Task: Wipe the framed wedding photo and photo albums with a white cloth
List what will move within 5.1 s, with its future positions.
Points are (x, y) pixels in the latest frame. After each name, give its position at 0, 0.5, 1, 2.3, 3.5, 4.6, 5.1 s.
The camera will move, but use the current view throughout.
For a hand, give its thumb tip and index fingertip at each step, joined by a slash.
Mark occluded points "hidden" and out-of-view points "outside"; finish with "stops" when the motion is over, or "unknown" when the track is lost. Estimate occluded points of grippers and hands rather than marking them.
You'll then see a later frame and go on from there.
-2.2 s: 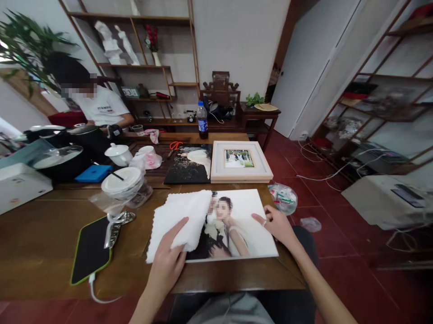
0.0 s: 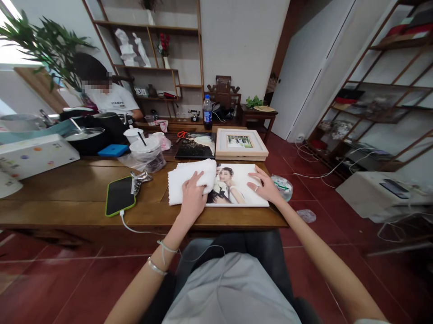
white cleaning cloth: (190, 178) (188, 178) (189, 177) (196, 172) (197, 168) (195, 167) (201, 201)
left hand: (202, 193)/(207, 190) (200, 188)/(205, 187) (200, 182)/(204, 179) (208, 184)/(213, 181) (211, 178)/(215, 178) (213, 177)/(214, 172) (214, 223)/(219, 219)

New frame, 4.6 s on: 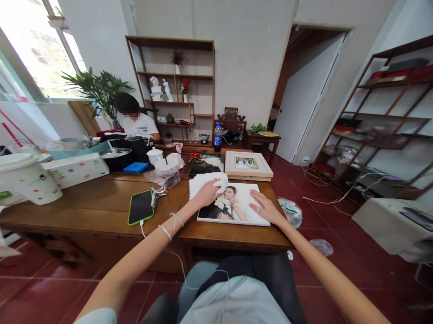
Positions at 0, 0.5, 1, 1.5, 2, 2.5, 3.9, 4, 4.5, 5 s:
white cleaning cloth: (207, 184) (212, 214) (211, 184) (215, 212) (216, 188) (223, 208) (235, 204) (234, 196) (237, 191) (240, 208)
left hand: (223, 193)/(224, 189) (223, 237)/(228, 233) (224, 195)/(227, 192) (228, 230)/(230, 231) (233, 200)/(232, 196) (236, 228)/(239, 225) (251, 224)/(251, 220) (250, 209)/(250, 206) (253, 199)/(253, 198) (255, 228)/(255, 224)
right hand: (250, 205)/(248, 193) (251, 204)/(248, 193) (251, 204)/(248, 193) (251, 204)/(248, 193) (251, 204)/(248, 193) (254, 201)/(250, 192) (258, 201)/(249, 193) stops

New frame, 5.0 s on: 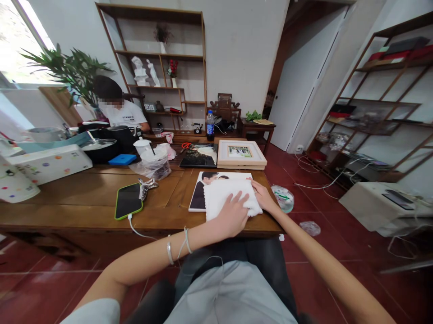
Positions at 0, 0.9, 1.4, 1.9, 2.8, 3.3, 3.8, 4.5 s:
white cleaning cloth: (232, 198) (220, 206) (204, 177) (198, 201) (197, 185) (196, 200) (196, 176) (200, 190)
left hand: (248, 216)/(247, 213) (231, 230)/(235, 230) (220, 188)/(219, 185) (211, 218)/(213, 220) (210, 197)/(213, 196) (209, 218)/(212, 217) (210, 185)/(212, 183) (213, 203)/(216, 203)

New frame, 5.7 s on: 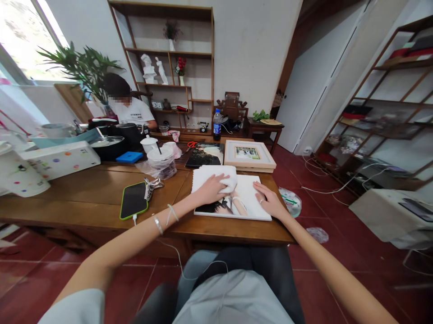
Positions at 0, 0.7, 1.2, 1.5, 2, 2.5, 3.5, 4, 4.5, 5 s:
white cleaning cloth: (214, 180) (217, 213) (222, 179) (223, 194) (216, 198) (216, 182) (228, 187) (235, 206) (236, 178) (227, 194)
left hand: (229, 195)/(229, 191) (223, 239)/(229, 236) (238, 191)/(238, 187) (236, 210)/(240, 208) (228, 214)/(232, 214) (230, 196)/(232, 195) (244, 201)/(245, 198) (250, 226)/(251, 223) (251, 182)/(248, 184) (244, 207)/(244, 205)

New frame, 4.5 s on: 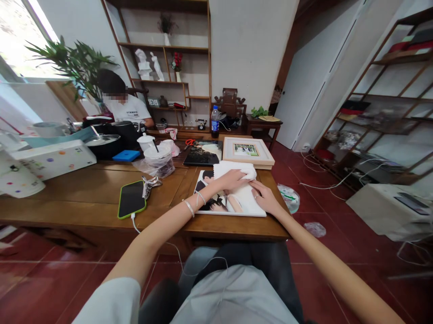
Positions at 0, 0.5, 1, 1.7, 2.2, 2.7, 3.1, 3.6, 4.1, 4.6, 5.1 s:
white cleaning cloth: (234, 175) (226, 192) (226, 187) (230, 213) (226, 178) (223, 203) (214, 189) (207, 187) (210, 191) (205, 184) (204, 195)
left hand: (250, 179)/(247, 181) (242, 204)/(243, 202) (246, 198)/(246, 193) (246, 237)/(246, 233) (244, 188)/(244, 184) (237, 224)/(239, 222) (228, 204)/(231, 205) (220, 203)/(224, 203) (222, 207)/(227, 207) (219, 199)/(222, 197) (217, 213)/(222, 213)

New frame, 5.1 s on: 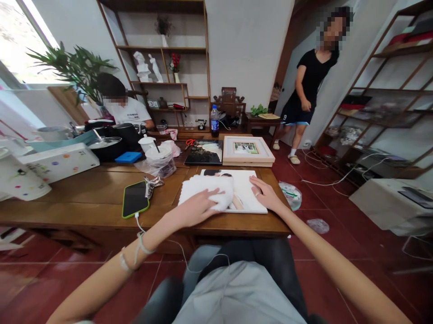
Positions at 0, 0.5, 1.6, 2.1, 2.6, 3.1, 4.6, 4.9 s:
white cleaning cloth: (206, 193) (207, 178) (208, 179) (212, 188) (214, 182) (217, 194) (222, 180) (223, 207)
left hand: (219, 210)/(224, 210) (222, 190)/(224, 189) (223, 191)/(226, 189) (225, 201)/(227, 201) (226, 196)/(230, 194) (228, 210)/(232, 210) (237, 193)/(240, 190) (236, 229)/(236, 225)

